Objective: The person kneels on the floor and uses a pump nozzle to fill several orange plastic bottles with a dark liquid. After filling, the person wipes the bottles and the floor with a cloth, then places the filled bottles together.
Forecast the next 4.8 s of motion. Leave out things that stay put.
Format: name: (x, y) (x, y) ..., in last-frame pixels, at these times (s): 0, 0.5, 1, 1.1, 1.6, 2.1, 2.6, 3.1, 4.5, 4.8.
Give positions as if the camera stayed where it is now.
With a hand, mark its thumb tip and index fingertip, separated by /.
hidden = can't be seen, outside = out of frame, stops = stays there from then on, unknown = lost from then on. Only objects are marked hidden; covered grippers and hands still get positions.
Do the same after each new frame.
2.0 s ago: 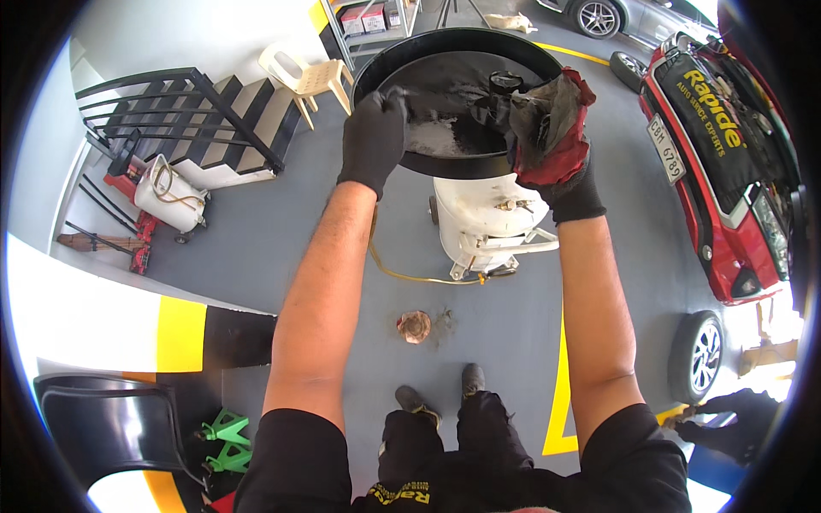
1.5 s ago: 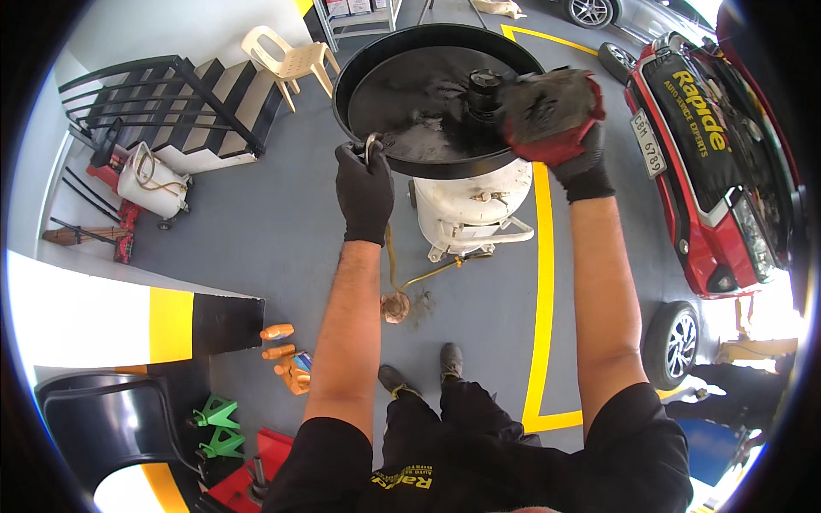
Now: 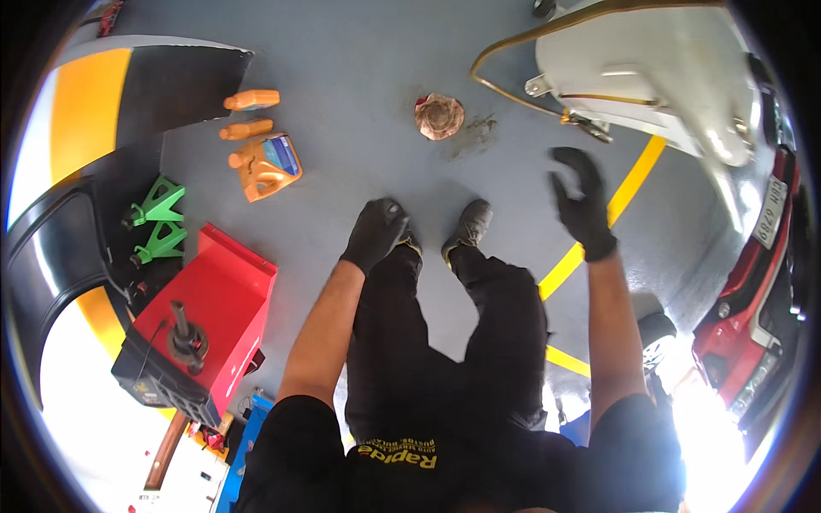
round tan and maroon cloth: (439, 117) (422, 139) (465, 157) (494, 137) (479, 142) (409, 149) (442, 19) (473, 74) (324, 214) (341, 168)
left hand: (396, 223)/(384, 216) (309, 206)/(307, 197) (283, 263)/(283, 258) (282, 264)/(282, 258) (274, 266)/(271, 255) (269, 298)/(261, 289) (275, 317)/(269, 312) (314, 252)/(297, 238) (359, 214)/(354, 193) (348, 189)/(310, 166)
right hand: (576, 183)/(582, 156) (422, 153)/(415, 136) (457, 165)/(457, 150) (479, 145)/(481, 128) (468, 150)/(464, 135) (411, 153)/(400, 141) (425, 29)/(431, 18) (462, 89)/(464, 68) (324, 200)/(328, 193) (330, 139)/(317, 155)

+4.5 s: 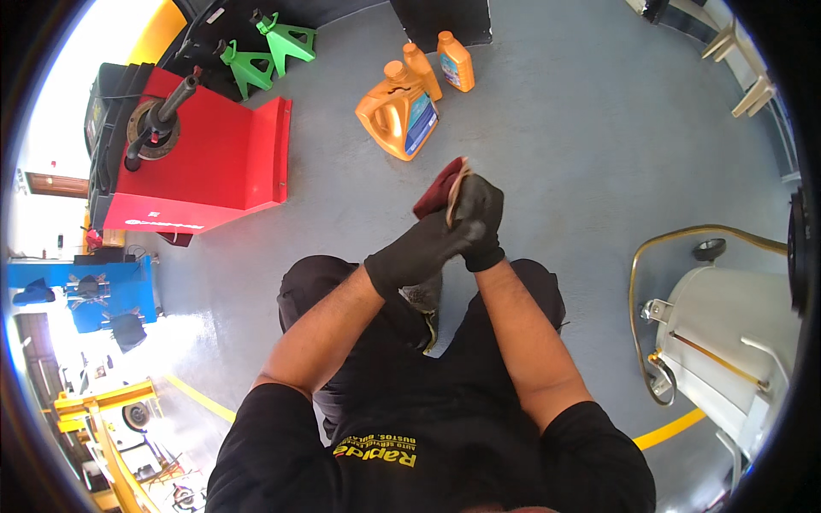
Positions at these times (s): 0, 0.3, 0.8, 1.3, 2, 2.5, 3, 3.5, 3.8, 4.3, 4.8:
round tan and maroon cloth: (445, 189) (502, 180) (366, 81) (387, 99) (417, 85) (422, 108) (414, 106) (432, 116) (426, 155) (438, 157) (369, 83)
large orange oil jug: (399, 115) (399, 115) (399, 115) (401, 105) (392, 102) (394, 101) (384, 106) (378, 103) (379, 102) (387, 103) (381, 97)
left hand: (476, 237)/(478, 216) (485, 203)/(487, 134) (368, 86)/(360, 76) (381, 104)/(376, 83) (390, 84)/(378, 92) (396, 93)/(379, 91) (374, 109)/(369, 94) (359, 102)/(358, 94) (362, 101)/(361, 93) (387, 107)/(370, 94) (370, 86)/(368, 77)
right hand: (452, 180)/(458, 183) (521, 146)/(488, 142) (379, 93)/(377, 75) (377, 112)/(381, 90) (411, 81)/(418, 78) (421, 105)/(426, 102) (417, 108)/(425, 102) (436, 123)/(442, 108) (418, 150)/(419, 139) (433, 146)/(434, 144) (387, 92)/(388, 78)

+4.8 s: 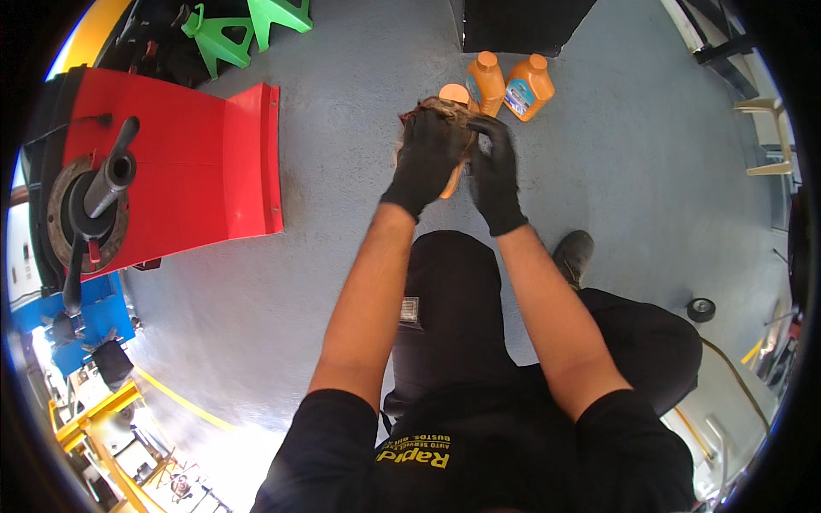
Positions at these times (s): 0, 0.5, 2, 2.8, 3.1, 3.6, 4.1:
round tan and maroon cloth: (439, 126) (443, 123) (523, 129) (514, 124) (530, 130) (542, 146) (516, 138)
large orange oil jug: (449, 144) (465, 133) (535, 163) (537, 165) (539, 171) (537, 167) (536, 165)
left hand: (441, 131)/(436, 112) (454, 147)/(453, 126) (531, 153)/(521, 123) (531, 132)/(528, 120) (536, 135)/(533, 119) (551, 191)/(540, 151) (520, 140)/(506, 116)
right hand: (469, 150)/(471, 127) (430, 181)/(443, 158) (552, 201)/(559, 144) (558, 198)/(560, 141) (551, 198)/(557, 142) (559, 200)/(564, 140) (558, 201)/(562, 144)

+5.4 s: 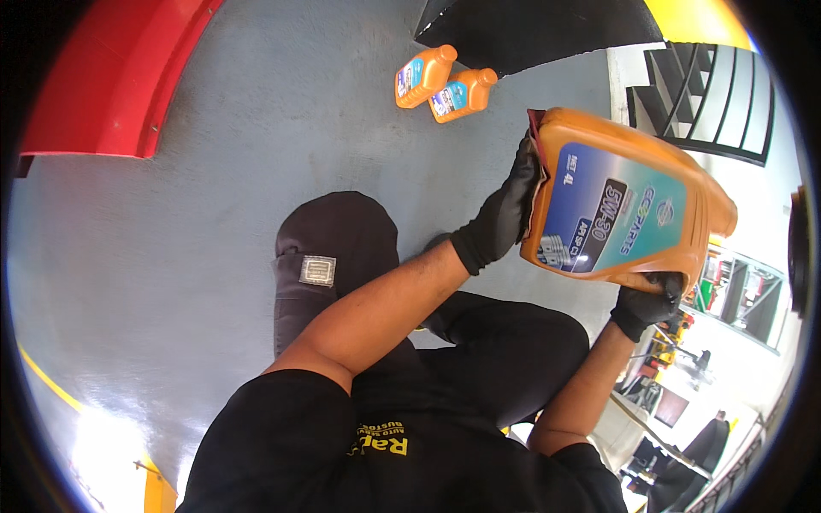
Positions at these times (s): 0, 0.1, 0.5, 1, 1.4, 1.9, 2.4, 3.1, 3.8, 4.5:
round tan and maroon cloth: (534, 167) (519, 162) (611, 146) (583, 109) (575, 232) (515, 152) (491, 184) (388, 49) (281, 118) (519, 157)
large orange oil jug: (622, 205) (622, 207) (630, 242) (617, 229) (663, 217) (629, 246) (586, 204) (514, 151) (464, 154) (541, 169)
left hand: (517, 145)/(551, 144) (512, 136)/(545, 134) (604, 183)/(607, 125) (579, 128)/(591, 109) (585, 296)/(571, 203) (506, 129)/(537, 142) (493, 178)/(519, 189) (395, 54)/(386, 47) (319, 121)/(307, 96) (504, 200)/(506, 169)
right hand: (669, 281)/(669, 270) (661, 276)/(663, 267) (666, 289)/(663, 260) (666, 299)/(666, 269) (685, 296)/(685, 283) (661, 321)/(666, 330) (631, 258)/(631, 251) (540, 171)/(554, 165) (450, 195)/(486, 191) (516, 161)/(485, 138)

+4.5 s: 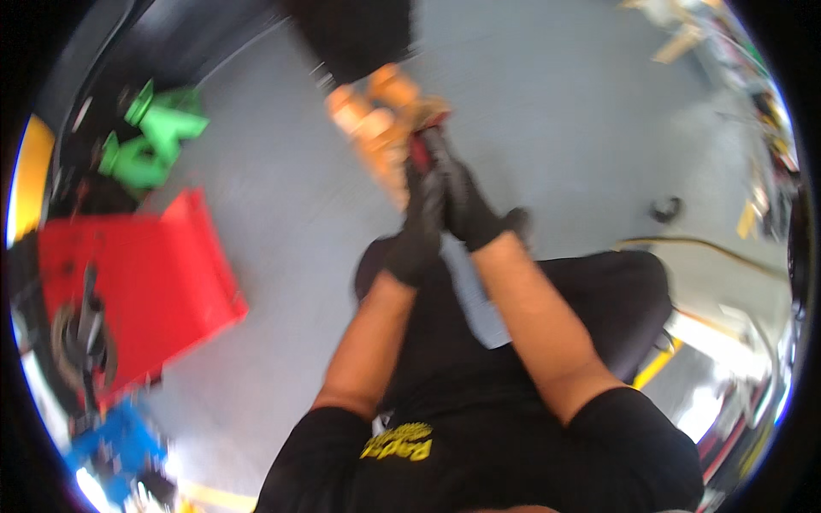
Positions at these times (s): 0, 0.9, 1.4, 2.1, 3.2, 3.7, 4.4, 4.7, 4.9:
round tan and maroon cloth: (427, 132) (540, 76) (398, 168) (393, 159) (373, 211) (355, 186) (340, 159) (355, 124) (403, 97)
large orange oil jug: (387, 154) (387, 154) (387, 154) (400, 172) (386, 173) (380, 164) (358, 189) (344, 182) (335, 160)
left hand: (428, 189)/(419, 158) (286, 139)/(357, 97) (309, 178)/(333, 169) (384, 104)/(366, 100) (376, 106)/(380, 95) (312, 186)/(324, 177) (381, 193)/(326, 175) (360, 189)/(305, 183) (347, 167)/(296, 156)
right hand: (434, 134)/(404, 138) (590, 71)/(541, 45) (389, 202)/(383, 186) (392, 142)/(384, 140) (338, 230)/(334, 224) (355, 177)/(358, 163) (331, 153)/(324, 144) (352, 105)/(349, 103) (389, 74)/(411, 51)

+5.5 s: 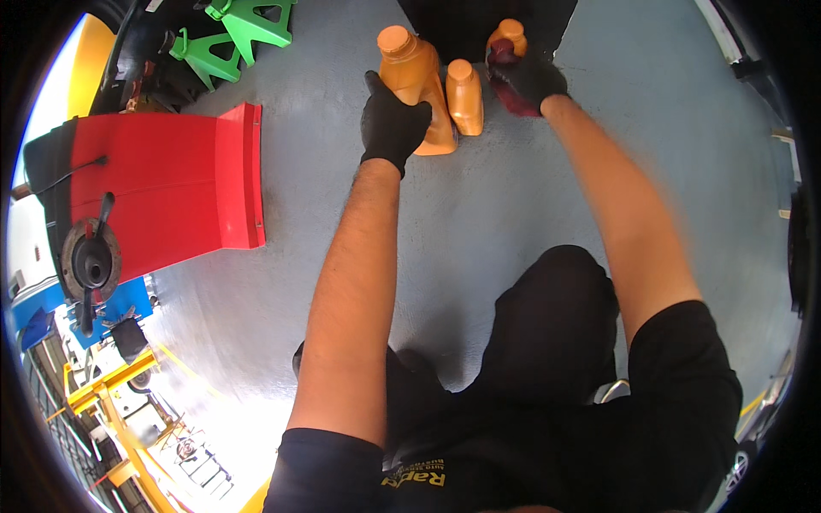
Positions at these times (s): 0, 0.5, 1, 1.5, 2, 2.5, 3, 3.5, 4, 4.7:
round tan and maroon cloth: (513, 83) (491, 138) (509, 80) (155, 440) hidden hidden hidden outside outside hidden
large orange oil jug: (416, 92) (417, 74) (419, 89) stops
small orange oil bottle: (507, 46) (504, 63) stops
small orange oil bottle: (464, 97) (469, 69) stops
left hand: (423, 109)/(386, 84) (428, 87)/(372, 61) (340, 80)/(291, 70) unknown
right hand: (495, 55)/(522, 54) (469, 94)/(488, 103) (507, 36)/(463, 47) (113, 414)/(149, 392) unknown

